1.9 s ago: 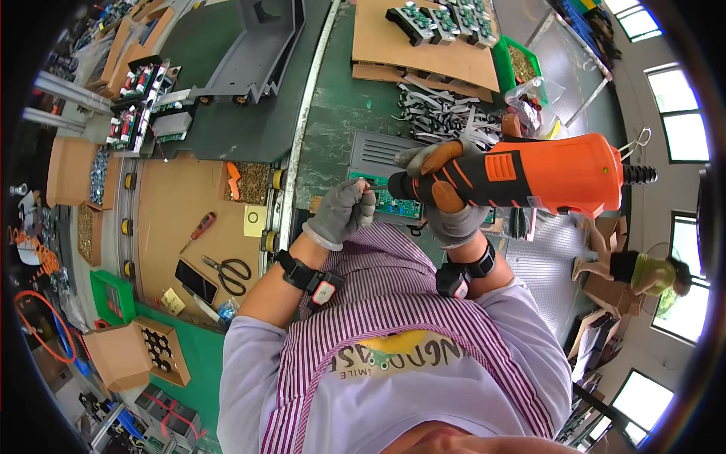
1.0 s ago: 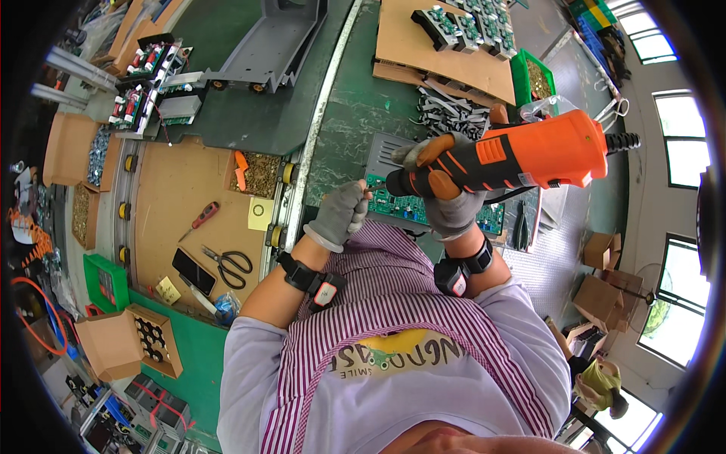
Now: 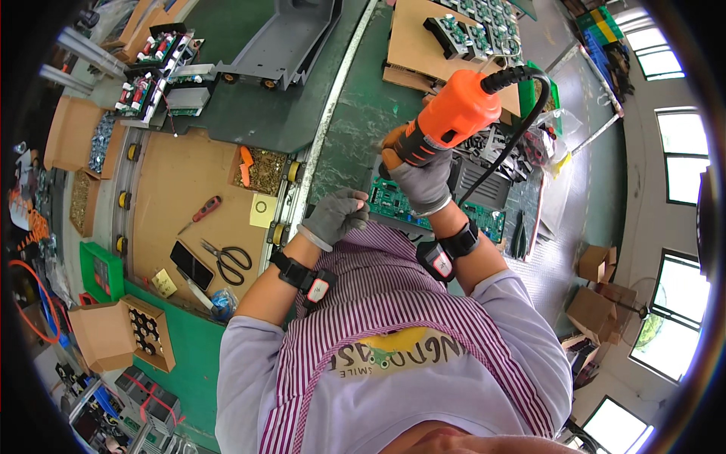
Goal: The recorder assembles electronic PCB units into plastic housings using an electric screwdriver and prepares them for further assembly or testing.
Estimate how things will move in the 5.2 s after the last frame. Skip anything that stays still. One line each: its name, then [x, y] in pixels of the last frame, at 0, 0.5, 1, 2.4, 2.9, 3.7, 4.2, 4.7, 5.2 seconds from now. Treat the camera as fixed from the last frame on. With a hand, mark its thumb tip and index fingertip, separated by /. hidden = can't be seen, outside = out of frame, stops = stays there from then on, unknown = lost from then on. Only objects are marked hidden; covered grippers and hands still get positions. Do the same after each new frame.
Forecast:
orange electric screwdriver: [446, 121] [502, 166] [513, 182] [594, 200] [537, 220] [527, 225] stops
grey control panel with circuit board: [397, 195] [397, 195] [397, 195] [407, 187] [396, 185] [409, 186] [439, 177] [405, 188] [406, 187]
grey ribbon cable: hidden hidden hidden hidden hidden hidden [550, 155] [431, 163] [431, 120]
left hand: [360, 198]/[362, 198] [360, 191]/[366, 197] [362, 193]/[370, 202] [361, 198]/[355, 203] [362, 185]/[344, 188] [363, 186]/[353, 180] [455, 192]/[455, 184] [374, 198]/[362, 176] [376, 198]/[367, 179]
right hand: [380, 157]/[398, 129] [415, 185]/[418, 170] [422, 191]/[428, 173] [504, 211]/[504, 197] [517, 231]/[540, 228] [521, 166]/[521, 161] [558, 155]/[555, 152] [458, 158]/[446, 151] [432, 156]/[436, 149]

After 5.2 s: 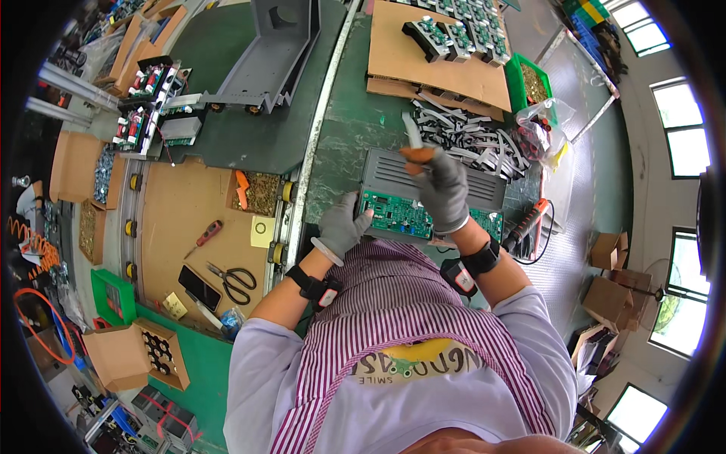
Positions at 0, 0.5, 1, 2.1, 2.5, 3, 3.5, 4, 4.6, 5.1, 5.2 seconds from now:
grey control panel with circuit board: [397, 197] [399, 196] [399, 195] [384, 201] [372, 198] [380, 197] [379, 194] [362, 178] [394, 195] [367, 197] [368, 198]
grey control panel with circuit board: [479, 208] [479, 208] [479, 208] [479, 208] [479, 208] [479, 208] [474, 206] [471, 206] [515, 212] [484, 208] [481, 203]
grey ribbon cable: [411, 129] [391, 159] [387, 160] [389, 165] [389, 165] [389, 165] [389, 165] [389, 165] [419, 154] [360, 249] [360, 248]
grey ribbon cable: hidden hidden hidden [460, 107] [486, 178] [464, 178] [459, 176] [465, 178] [514, 176] [486, 205] [481, 210]
left hand: [369, 211]/[359, 193] [370, 212]/[353, 192] [371, 212]/[355, 192] [372, 200]/[349, 185] [361, 197]/[343, 180] [363, 195]/[351, 179] [380, 234]/[371, 197] [353, 224]/[358, 184] [407, 233]/[387, 167] [371, 146]/[365, 161] [376, 145]/[366, 159]
right hand: [416, 166]/[419, 158] [390, 201]/[391, 196] [393, 206]/[393, 200] [468, 115]/[467, 110] [491, 208]/[489, 198] [469, 219]/[470, 215] [453, 214]/[453, 210] [452, 234]/[452, 211] [530, 255]/[522, 202] [494, 176]/[482, 182] [489, 173]/[483, 168]

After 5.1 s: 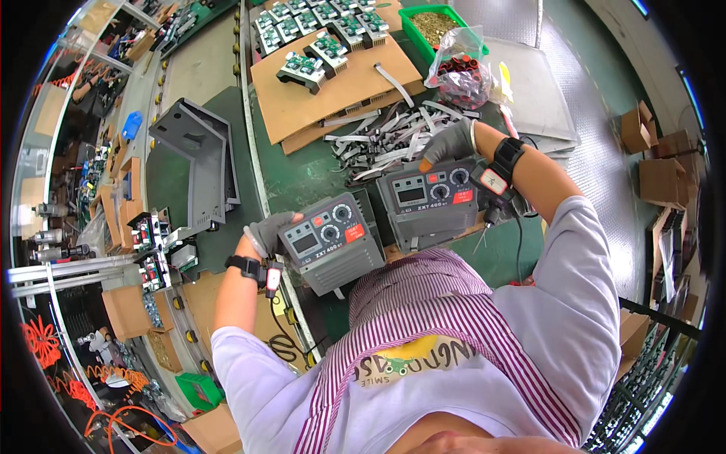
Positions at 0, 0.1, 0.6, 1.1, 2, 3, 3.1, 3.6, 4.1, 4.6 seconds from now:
grey control panel with circuit board: [429, 204] [429, 197] [427, 196] [426, 198] [408, 200] [428, 198] [431, 200] [425, 191] stops
grey ribbon cable: [411, 210] [412, 216] [415, 242] [414, 242] hidden hidden hidden [414, 246] stops
left hand: [294, 214]/[304, 223] [300, 208]/[306, 219] [338, 228]/[334, 222] [338, 221]/[326, 217] [343, 204]/[335, 193] [427, 163]/[421, 157] [429, 166]/[426, 159] [387, 200]/[383, 192] [386, 210]/[381, 202] [384, 217]/[378, 210]
right hand: [420, 167]/[418, 177] [418, 165]/[416, 159] [433, 172]/[438, 160] [430, 166]/[433, 161] [422, 165]/[421, 160] [408, 59]/[405, 58] [394, 57]/[394, 59] [424, 61]/[423, 57] [451, 85]/[451, 71] [449, 74]/[445, 66]

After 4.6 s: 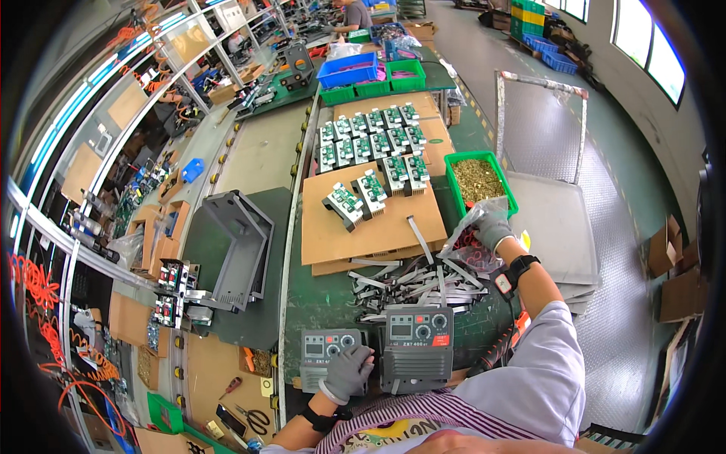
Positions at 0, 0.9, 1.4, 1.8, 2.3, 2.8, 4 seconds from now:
red and black knob: hidden [355, 352] [354, 357] [346, 374] [349, 340] [347, 344] [331, 349]
red and black knob: hidden hidden [330, 384] [330, 394] [314, 388] [298, 384] [320, 378]
left hand: [374, 360]/[371, 353] [358, 344]/[373, 340] [325, 368]/[337, 369] [325, 378]/[337, 377] [304, 385]/[313, 379] [291, 386]/[295, 380] [309, 378]/[316, 368]
right hand: [474, 232]/[474, 223] [360, 361]/[345, 347] [353, 370]/[343, 350] [341, 383]/[338, 371] [347, 346]/[341, 334] [344, 345]/[342, 342] [333, 383]/[330, 368]

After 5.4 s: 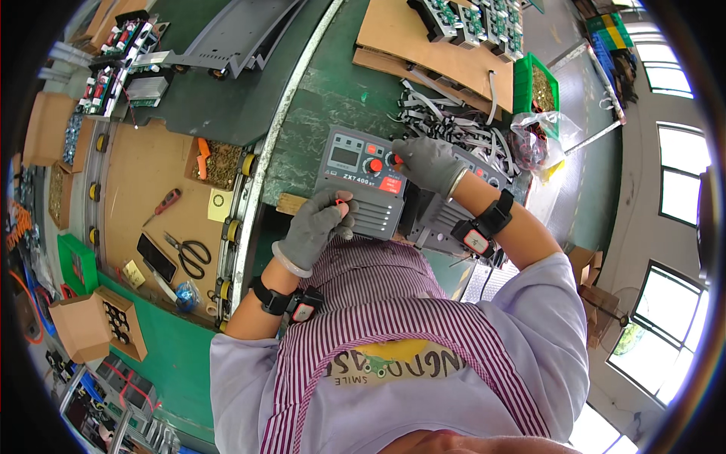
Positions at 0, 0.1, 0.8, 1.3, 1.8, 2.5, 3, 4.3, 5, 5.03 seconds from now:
grey control panel with circuit board: [456, 204] [456, 204] [456, 204] [456, 204] [463, 201] [453, 200] [462, 205] [476, 203] stops
red and black knob: [339, 203] [340, 207] [360, 208] [444, 211] [496, 190] [474, 185] hidden [476, 186] stops
left hand: [340, 206]/[349, 198] [339, 207]/[349, 198] [352, 187]/[361, 191] [429, 210]/[434, 209] [437, 197]/[431, 178] [435, 199]/[431, 181] [430, 178]/[426, 170] [474, 205]/[478, 206] [468, 216]/[468, 213] [467, 216]/[468, 214]
right hand: [400, 167]/[402, 154] [399, 166]/[402, 154] [396, 177]/[398, 149] [445, 219]/[441, 203] [489, 198]/[490, 181] [474, 188]/[473, 183] [462, 202]/[465, 181] [481, 231]/[487, 209] [479, 220]/[481, 210] [478, 223]/[481, 209]

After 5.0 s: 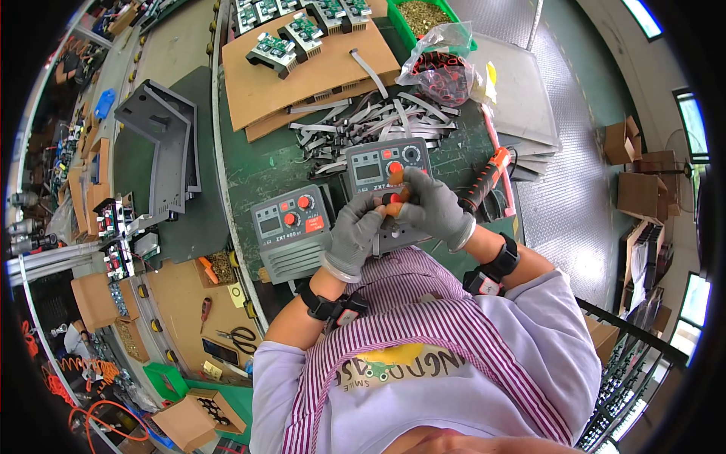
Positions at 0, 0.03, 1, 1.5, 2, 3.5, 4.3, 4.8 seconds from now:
grey control panel with circuit board: [293, 233] [293, 233] [293, 233] [293, 233] [293, 233] [169, 354] [178, 366] [155, 325]
grey control panel with circuit board: [389, 190] [389, 190] [396, 192] [396, 192] [395, 191] [154, 223] [122, 167] [114, 180]
grey ribbon cable: [378, 244] [378, 244] [378, 244] [378, 244] [378, 244] hidden [134, 139] hidden
red and black knob: [389, 200] [393, 200] [413, 154] [413, 153] [411, 154] hidden hidden hidden
left hand: [382, 209]/[388, 204] [383, 209]/[388, 204] [371, 204]/[358, 186] [372, 203]/[359, 186] [371, 202]/[358, 184] [186, 376]/[193, 357] [174, 373]/[179, 370] [149, 329]/[153, 329]
right hand: [395, 206]/[399, 192] [396, 209]/[399, 192] [417, 158]/[417, 149] [418, 155]/[416, 150] [419, 156]/[411, 149] [171, 253]/[165, 231] [125, 176]/[127, 174] [116, 184]/[117, 183]

